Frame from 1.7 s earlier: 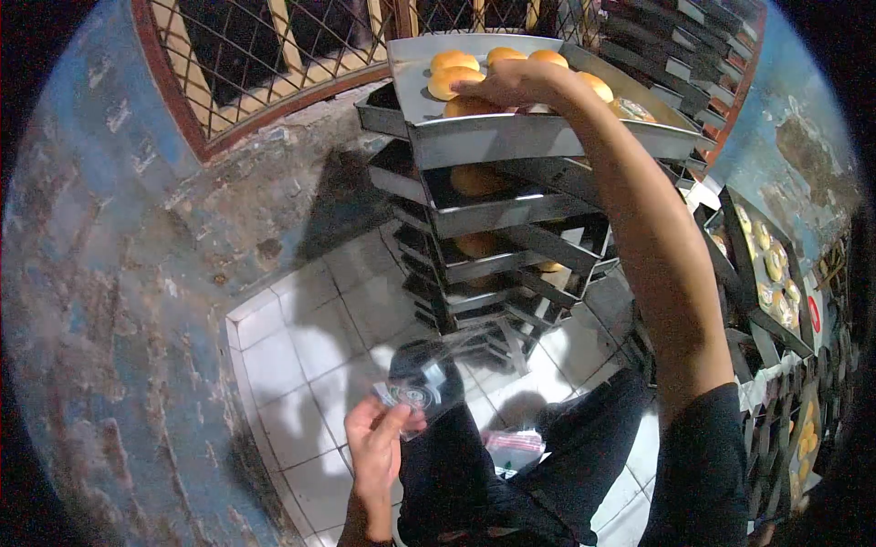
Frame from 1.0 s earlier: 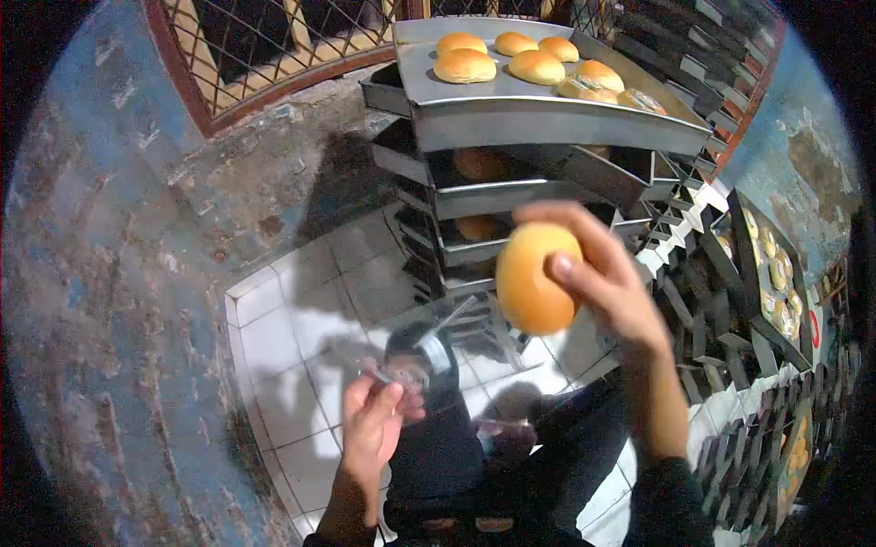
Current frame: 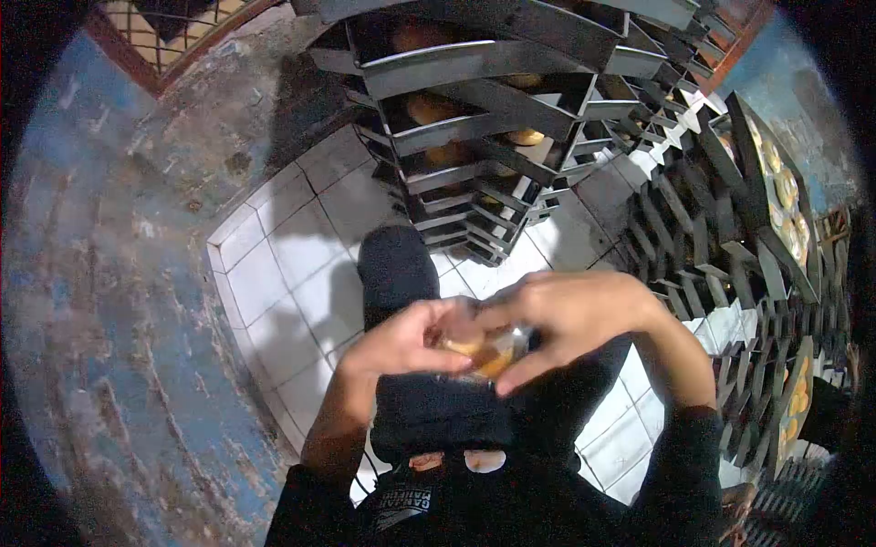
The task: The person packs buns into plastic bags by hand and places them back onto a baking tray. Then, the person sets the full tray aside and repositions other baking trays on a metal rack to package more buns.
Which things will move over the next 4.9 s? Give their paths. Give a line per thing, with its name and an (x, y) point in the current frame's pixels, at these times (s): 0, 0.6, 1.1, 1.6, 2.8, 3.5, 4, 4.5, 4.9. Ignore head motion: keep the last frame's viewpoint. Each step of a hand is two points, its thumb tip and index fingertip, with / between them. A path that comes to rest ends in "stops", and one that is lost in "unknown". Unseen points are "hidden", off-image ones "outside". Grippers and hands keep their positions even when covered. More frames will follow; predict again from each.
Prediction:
round golden bun: (479, 354) (429, 247) (389, 243) (393, 288) (431, 334) outside hidden hidden hidden
clear plastic bag with label: (486, 351) (426, 254) (390, 249) (390, 287) (431, 334) outside hidden hidden hidden
clear plastic bag with label: hidden hidden hidden hidden hidden hidden hidden (490, 347) (474, 306)
left hand: (468, 368)/(485, 329) (372, 234)/(434, 219) (329, 233)/(365, 200) (353, 293)/(330, 266) (398, 347)/(394, 353) (399, 340)/(381, 328) (380, 336)/(367, 326) (429, 336)/(421, 318) (456, 321)/(471, 317)
right hand: (510, 398)/(479, 348) (448, 332)/(439, 311) (428, 418)/(411, 392) (412, 277)/(415, 269) (458, 329)/(457, 325) outside (513, 266)/(515, 264) (492, 379)/(498, 376) (514, 308)/(534, 307)

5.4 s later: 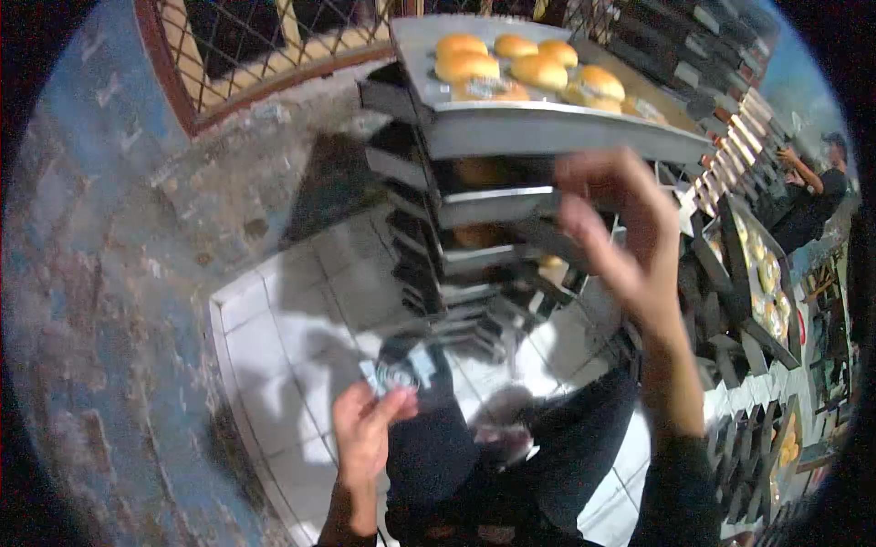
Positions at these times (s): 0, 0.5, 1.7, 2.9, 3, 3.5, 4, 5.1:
round golden bun: (468, 68) (464, 67) (525, 355) (462, 361) (458, 358) (418, 383) (444, 401) (455, 409)
clear plastic bag with label: (422, 358) (413, 345) (439, 363) (454, 361) (450, 359) (415, 378) (443, 394) (454, 411)
left hand: (398, 390)/(397, 382) (380, 384)/(376, 375) (448, 406)/(445, 383) (425, 356)/(449, 329) (422, 354)/(443, 326) (363, 382)/(406, 354) (420, 396)/(415, 387) (424, 427)/(419, 428)
right hand: (561, 210)/(572, 185) (441, 44)/(484, 68) (540, 405)/(543, 303) (487, 459)/(483, 443) (480, 457)/(478, 440) (452, 422)/(450, 406) (463, 394)/(466, 383) (483, 418)/(479, 411)

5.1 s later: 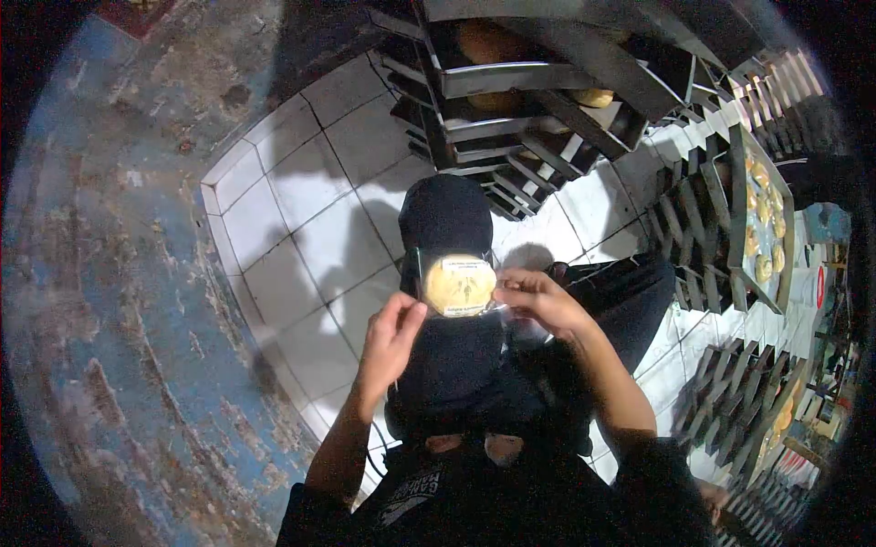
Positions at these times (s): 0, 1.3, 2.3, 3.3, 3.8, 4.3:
round golden bun: (460, 286) hidden outside outside outside hidden
clear plastic bag with label: (460, 286) hidden outside outside outside hidden
round golden bun: hidden hidden hidden hidden (683, 231) (588, 330)
clear plastic bag with label: hidden (519, 327) (544, 246) (460, 182) (497, 243) (573, 371)
left hand: (420, 308)/(416, 308) (423, 298)/(411, 281) (471, 271)/(477, 262) (396, 236)/(400, 211) (460, 290)/(468, 274) (523, 394)/(533, 301)
right hand: (497, 299)/(492, 287) (550, 327)/(569, 311) (663, 239)/(696, 222) unknown

